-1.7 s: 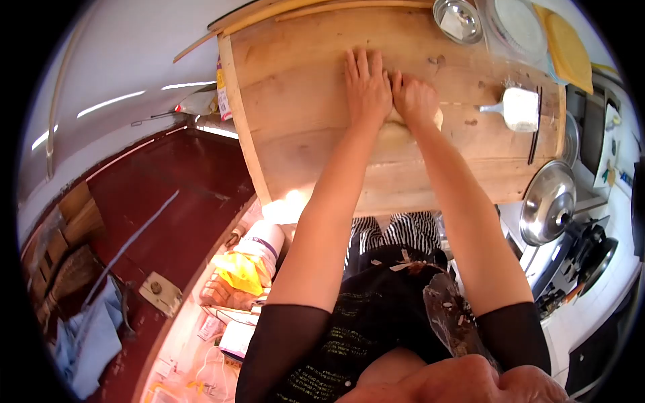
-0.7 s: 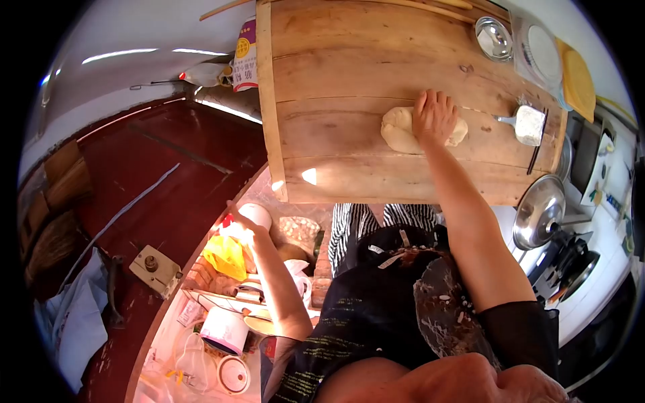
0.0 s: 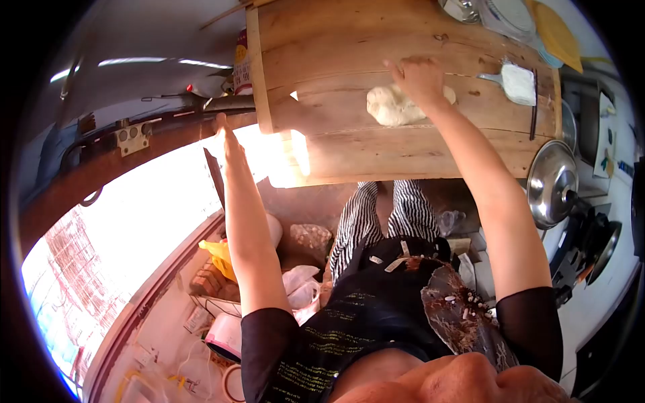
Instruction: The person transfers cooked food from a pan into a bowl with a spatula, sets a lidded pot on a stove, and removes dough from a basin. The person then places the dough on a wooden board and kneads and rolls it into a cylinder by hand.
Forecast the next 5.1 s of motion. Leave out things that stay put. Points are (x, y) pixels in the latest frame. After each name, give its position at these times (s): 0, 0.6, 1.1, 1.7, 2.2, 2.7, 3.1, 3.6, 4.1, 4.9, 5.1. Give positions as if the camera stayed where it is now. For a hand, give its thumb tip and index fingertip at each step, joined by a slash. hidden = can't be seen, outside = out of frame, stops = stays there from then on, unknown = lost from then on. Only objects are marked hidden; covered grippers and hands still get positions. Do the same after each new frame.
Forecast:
pale dough: (408, 104) (413, 99) (416, 89) (416, 121) (417, 83) (428, 108) (422, 107) (416, 86) (415, 92) (419, 93) (367, 83)
dark red wooden door: (141, 123) (145, 65) stops
plastic flour scoop: (517, 84) (517, 84) (517, 84) (517, 84) (517, 84) (517, 84) (517, 84) (517, 84) (524, 84) (530, 74) (530, 74)
left hand: (220, 112)/(222, 119) (392, 82)/(385, 67) (390, 42)/(374, 31) (414, 121)/(410, 114) (401, 57)/(394, 45) (417, 100)/(409, 100) (417, 100)/(408, 99) (406, 61)/(394, 62) (409, 67)/(394, 54) (412, 67)/(400, 75) (342, 68)/(338, 84)
right hand: (387, 69)/(405, 77) (395, 81)/(402, 81) (391, 50)/(397, 58) (429, 105)/(432, 109) (413, 58)/(422, 65) (441, 75)/(445, 82) (492, 76)/(480, 78) (503, 81)/(499, 80) (523, 105)/(522, 110) (464, 127)/(465, 111) (427, 118)/(440, 89)

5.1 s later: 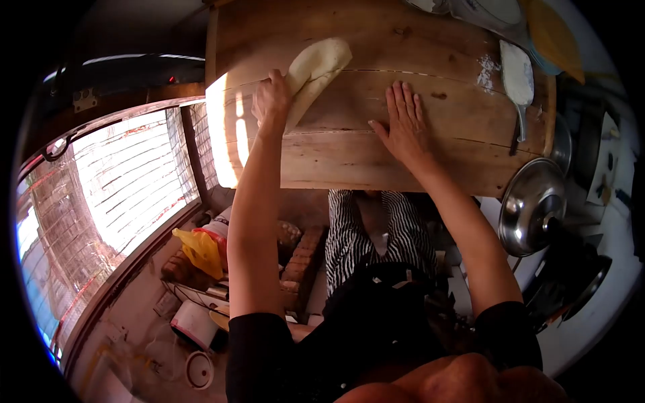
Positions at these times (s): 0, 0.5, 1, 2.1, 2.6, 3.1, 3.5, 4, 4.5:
pale dough: (304, 83) (265, 101) (264, 99) (359, 92) (375, 113) (366, 85) (375, 132) (366, 87) (371, 133)
left hand: (272, 69)/(277, 85) (256, 89)/(244, 95) (283, 99)/(247, 91) (360, 108)/(354, 72) (379, 108)/(371, 101) (358, 39)/(348, 37) (375, 124)/(369, 114) (358, 50)/(353, 52) (366, 128)/(358, 117)
right hand: (373, 121)/(391, 88) (355, 120)/(378, 83) (351, 144)/(374, 105) (370, 138)/(378, 109) (380, 104)/(385, 102) (365, 37)/(374, 63) (375, 115)/(382, 113) (362, 44)/(370, 48) (371, 123)/(375, 118)

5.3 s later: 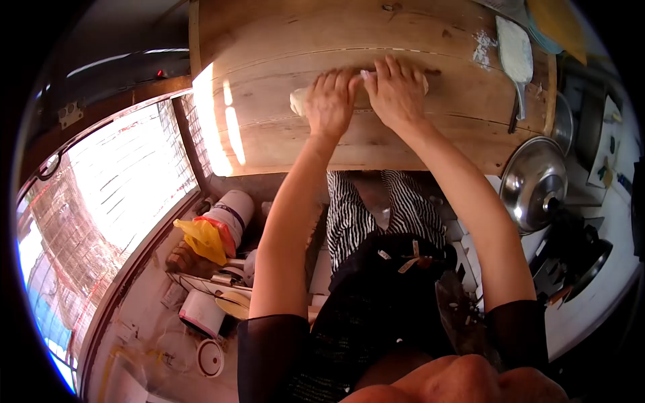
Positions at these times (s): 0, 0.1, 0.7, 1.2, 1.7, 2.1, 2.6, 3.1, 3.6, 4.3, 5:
pale dough: (359, 93) (364, 109) (359, 77) (354, 91) (315, 72) (323, 61) (312, 94) (315, 71) (301, 107) (316, 73) (337, 63)
left hand: (358, 82)/(349, 71) (363, 122)/(359, 105) (349, 49)/(338, 41) (353, 65)/(346, 65) (249, 51)/(261, 49) (292, 55)/(291, 45) (290, 96)/(286, 83) (275, 32)/(267, 20) (274, 108)/(280, 97) (255, 57)/(275, 75) (353, 44)/(349, 37)
right hand: (370, 76)/(380, 63) (385, 111)/(388, 101) (373, 42)/(391, 64) (406, 87)/(405, 100) (298, 73)/(310, 58) (302, 34)/(325, 48) (294, 84)/(305, 78) (289, 32)/(306, 42) (299, 101)/(306, 94) (294, 29)/(311, 36) (374, 56)/(376, 60)

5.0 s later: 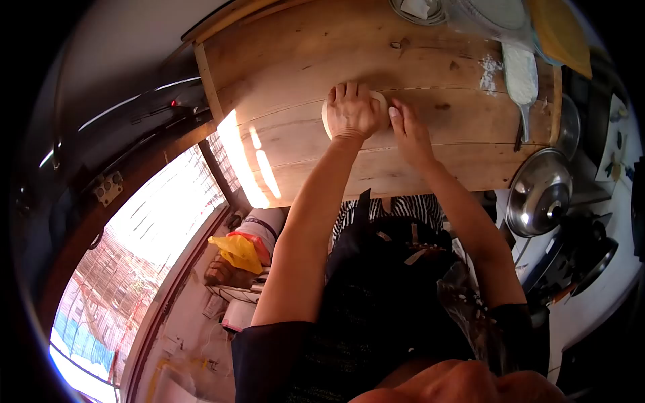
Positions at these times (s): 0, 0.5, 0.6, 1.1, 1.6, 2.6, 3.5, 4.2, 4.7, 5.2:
pale dough: (354, 113) (319, 147) (303, 162) (302, 160) (303, 162) (303, 159) (317, 163) (367, 119) (368, 112) (374, 138)
left hand: (366, 92)/(361, 84) (308, 134)/(305, 134) (293, 143)/(290, 141) (295, 139)/(283, 126) (296, 140)/(284, 130) (294, 136)/(280, 127) (311, 139)/(304, 147) (365, 97)/(358, 79) (350, 76)/(328, 60) (375, 129)/(371, 122)
right hand: (387, 106)/(388, 104) (393, 140)/(400, 119) (389, 135)/(400, 110) (373, 130)/(392, 100) (381, 136)/(396, 103) (347, 148)/(353, 110) (361, 169)/(359, 141) (367, 89)/(373, 91) (359, 69)/(371, 78) (379, 116)/(380, 115)

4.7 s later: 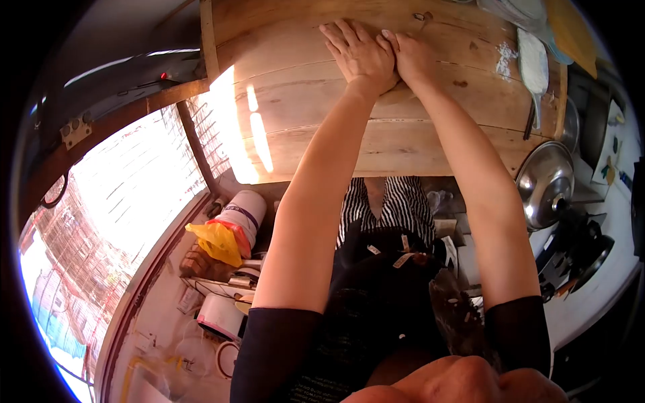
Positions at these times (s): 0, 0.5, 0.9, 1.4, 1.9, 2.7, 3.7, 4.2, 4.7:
pale dough: (388, 78) (396, 102) (396, 73) (388, 130) (390, 92) (388, 121) (390, 147) (386, 92) (387, 101)
left hand: (374, 37)/(353, 19) (398, 92)/(395, 84) (392, 24)/(386, 17) (387, 141)/(386, 131) (399, 53)/(391, 56) (388, 114)/(379, 103) (393, 144)/(388, 133) (360, 56)/(357, 63) (387, 82)/(377, 67)
right hand: (385, 32)/(394, 46) (402, 81)/(402, 81) (396, 29)/(400, 50) (390, 128)/(392, 121) (394, 59)/(400, 56) (387, 110)/(385, 101) (397, 139)/(395, 127) (369, 49)/(372, 51) (428, 78)/(424, 78)

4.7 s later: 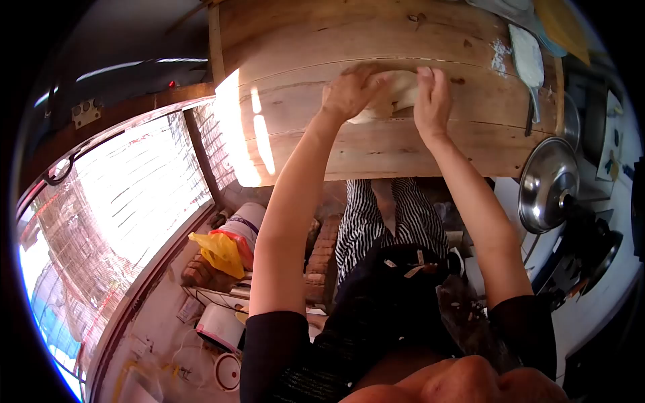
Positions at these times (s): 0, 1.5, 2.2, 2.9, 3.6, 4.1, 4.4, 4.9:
pale dough: (385, 97) (369, 93) (359, 114) (367, 103) (358, 96) (367, 113) (368, 129) (372, 96)
left hand: (384, 78)/(374, 67) (338, 40)/(326, 28) (346, 110)/(340, 93) (344, 62)/(327, 48) (345, 60)/(338, 43) (362, 82)/(353, 69) (379, 127)/(373, 109) (372, 49)/(367, 38)
right hand: (422, 70)/(420, 72) (347, 49)/(352, 54) (348, 102)/(355, 101) (350, 54)/(358, 61) (353, 56)/(364, 61) (377, 48)/(379, 66) (390, 107)/(393, 107) (393, 44)/(399, 52)

